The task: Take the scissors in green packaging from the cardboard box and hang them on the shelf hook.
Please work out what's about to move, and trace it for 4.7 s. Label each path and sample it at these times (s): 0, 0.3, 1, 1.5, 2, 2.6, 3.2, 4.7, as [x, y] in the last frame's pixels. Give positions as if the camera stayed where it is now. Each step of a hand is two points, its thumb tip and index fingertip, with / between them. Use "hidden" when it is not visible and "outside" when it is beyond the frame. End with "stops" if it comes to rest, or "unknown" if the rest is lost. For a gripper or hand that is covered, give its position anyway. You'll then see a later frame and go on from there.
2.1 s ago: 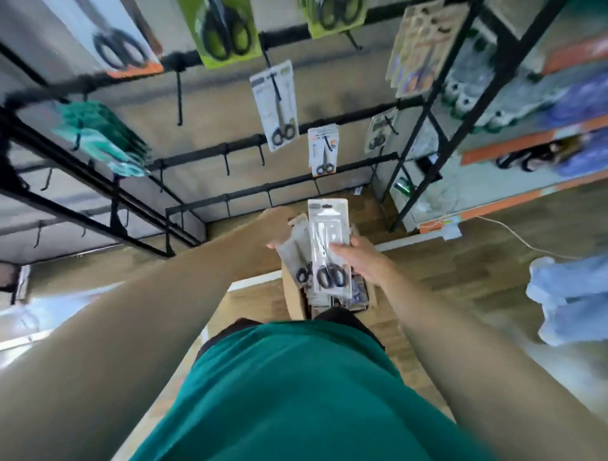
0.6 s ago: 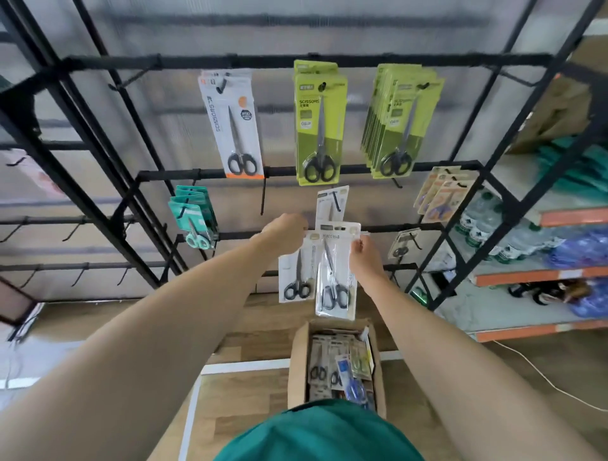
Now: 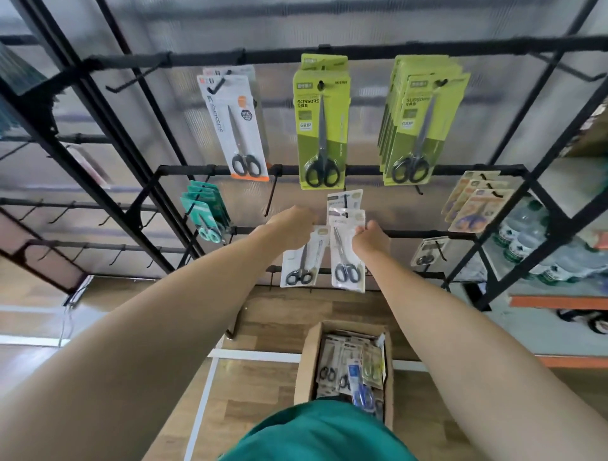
black scissors in white pack: [347, 250] [347, 210] [347, 210] hidden hidden hidden hidden hidden
black scissors in white pack: [304, 259] [311, 264] [346, 256] [341, 222] stops
left hand: [306, 225]/[312, 221] [310, 234]/[313, 234] [324, 239]/[323, 226] [320, 251]/[316, 240] [303, 328]/[298, 322] [338, 363]/[336, 348] [357, 370]/[349, 363] [330, 373]/[331, 371]
right hand: [363, 229]/[367, 230] [335, 257]/[332, 248] [362, 223]/[357, 229] [342, 260]/[352, 250] [324, 346]/[333, 335] [358, 398]/[364, 386] [356, 412]/[361, 406] [331, 408]/[338, 405]

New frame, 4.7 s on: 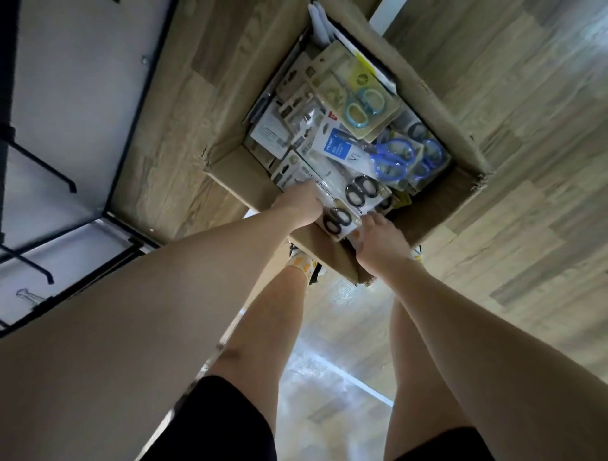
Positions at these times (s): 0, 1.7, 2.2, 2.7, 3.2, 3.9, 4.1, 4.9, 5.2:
black scissors in white pack: [344, 177] [382, 241] hidden hidden hidden hidden hidden hidden hidden
black scissors in white pack: [318, 198] [331, 237] [261, 373] hidden hidden hidden hidden hidden hidden
left hand: [312, 199]/[311, 185] [306, 252]/[312, 258] unknown
right hand: [363, 240]/[366, 216] [423, 260]/[408, 232] unknown

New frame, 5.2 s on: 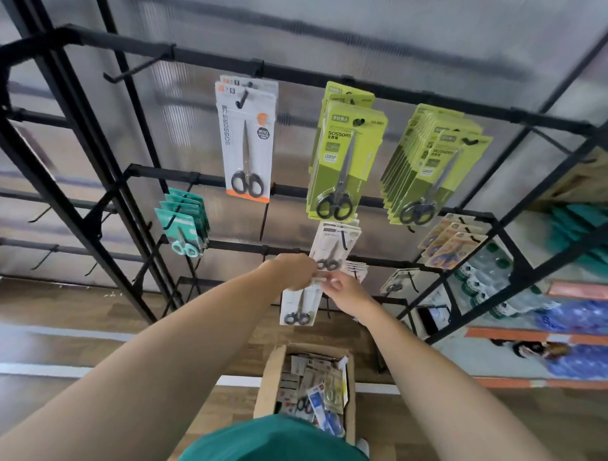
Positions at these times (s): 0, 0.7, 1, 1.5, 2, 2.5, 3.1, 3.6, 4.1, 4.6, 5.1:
black scissors in white pack: [301, 301] [339, 293] [337, 290] [331, 248] stops
blue scissors in blue-label pack: [323, 411] [323, 411] [323, 411] [323, 411] [323, 411] [323, 411] [323, 411] [323, 411] [318, 405] [311, 409] [307, 410]
left hand: [307, 274]/[304, 274] [315, 265]/[314, 254] [312, 268]/[313, 254] [311, 279]/[309, 267] [316, 353]/[311, 347] [344, 396]/[337, 388] [317, 416]/[313, 409] [306, 419]/[302, 416] [312, 417]/[305, 417] [298, 422]/[293, 422] [294, 423]/[291, 419]
right hand: [319, 281]/[318, 279] [358, 254]/[355, 260] [359, 253]/[357, 259] [335, 283]/[346, 277] [332, 381]/[340, 372] [359, 434]/[365, 426] [333, 441]/[342, 428] [320, 446]/[327, 433] [320, 448]/[320, 433] [315, 435]/[334, 438] [316, 438]/[330, 448]

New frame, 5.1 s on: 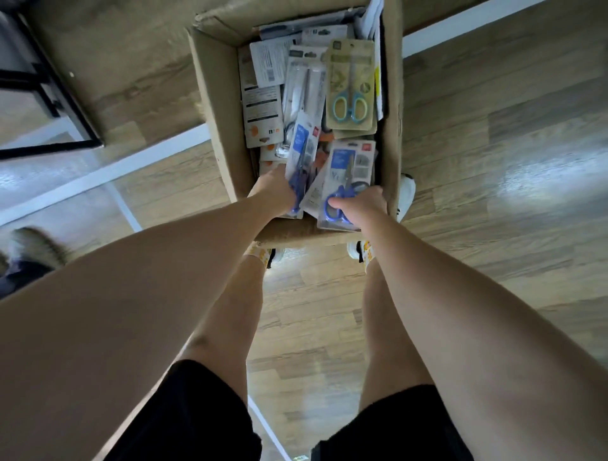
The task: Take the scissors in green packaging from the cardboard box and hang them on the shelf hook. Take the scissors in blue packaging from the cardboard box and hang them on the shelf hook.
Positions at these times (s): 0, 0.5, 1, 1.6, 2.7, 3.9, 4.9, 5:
blue scissors in blue-label pack: [301, 160] [283, 200] hidden hidden hidden hidden hidden hidden
blue scissors in blue-label pack: [346, 184] [344, 230] hidden hidden hidden hidden hidden hidden
left hand: [288, 184]/[284, 176] [273, 215]/[265, 222] unknown
right hand: [329, 198]/[363, 194] [354, 218]/[370, 211] unknown

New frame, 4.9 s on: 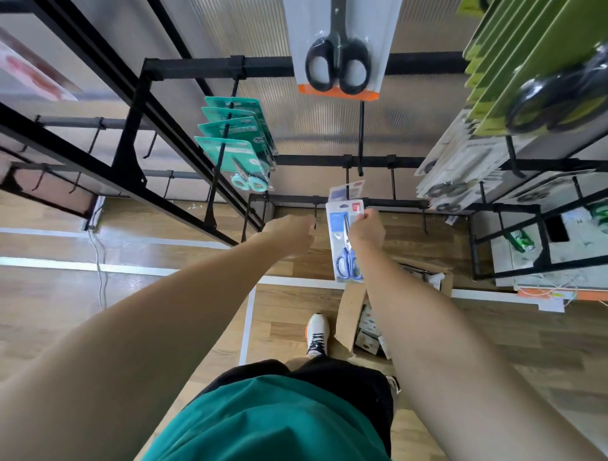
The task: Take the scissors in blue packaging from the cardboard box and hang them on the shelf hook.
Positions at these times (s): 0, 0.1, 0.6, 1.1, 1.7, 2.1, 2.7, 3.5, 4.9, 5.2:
blue scissors in blue-label pack: [347, 240] [349, 238] [340, 184] stops
black scissors in blue-label pack: [403, 337] [403, 337] [403, 337] [403, 337] [403, 337] [406, 336] [400, 337] [392, 326] [402, 326] [404, 318]
left hand: [311, 232]/[311, 221] [310, 230]/[309, 220] [323, 238]/[320, 229] [399, 314]/[402, 304] [395, 340]/[395, 330] [384, 331]/[387, 331] [384, 330]/[385, 329] [386, 326]/[386, 328] [388, 331]/[390, 333] [390, 328]/[392, 333]
right hand: [366, 214]/[362, 218] [366, 210]/[366, 212] [353, 245]/[364, 235] [409, 334]/[418, 328] [409, 362]/[412, 353] [399, 336]/[404, 346] [397, 332]/[399, 338] [398, 349]/[398, 348] [409, 347]/[417, 345] [419, 347]/[424, 341]

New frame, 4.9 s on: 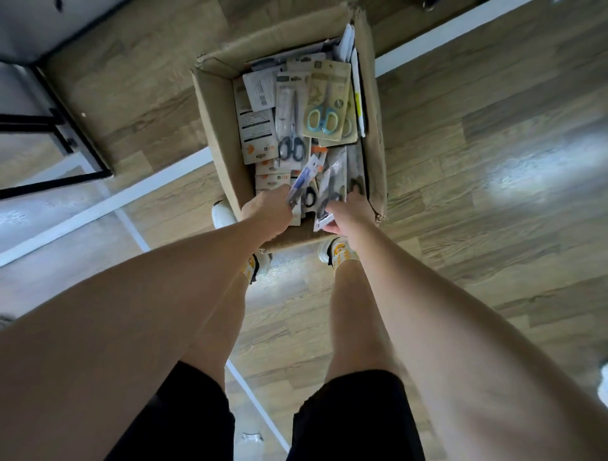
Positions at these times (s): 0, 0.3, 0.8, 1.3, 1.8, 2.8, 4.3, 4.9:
black scissors in blue-label pack: [305, 178] [274, 181] hidden hidden hidden hidden hidden hidden
black scissors in white pack: [332, 188] [306, 199] hidden hidden hidden hidden hidden hidden
left hand: [281, 202]/[286, 202] [254, 213]/[259, 221] unknown
right hand: [325, 208]/[334, 200] [308, 229]/[315, 211] unknown

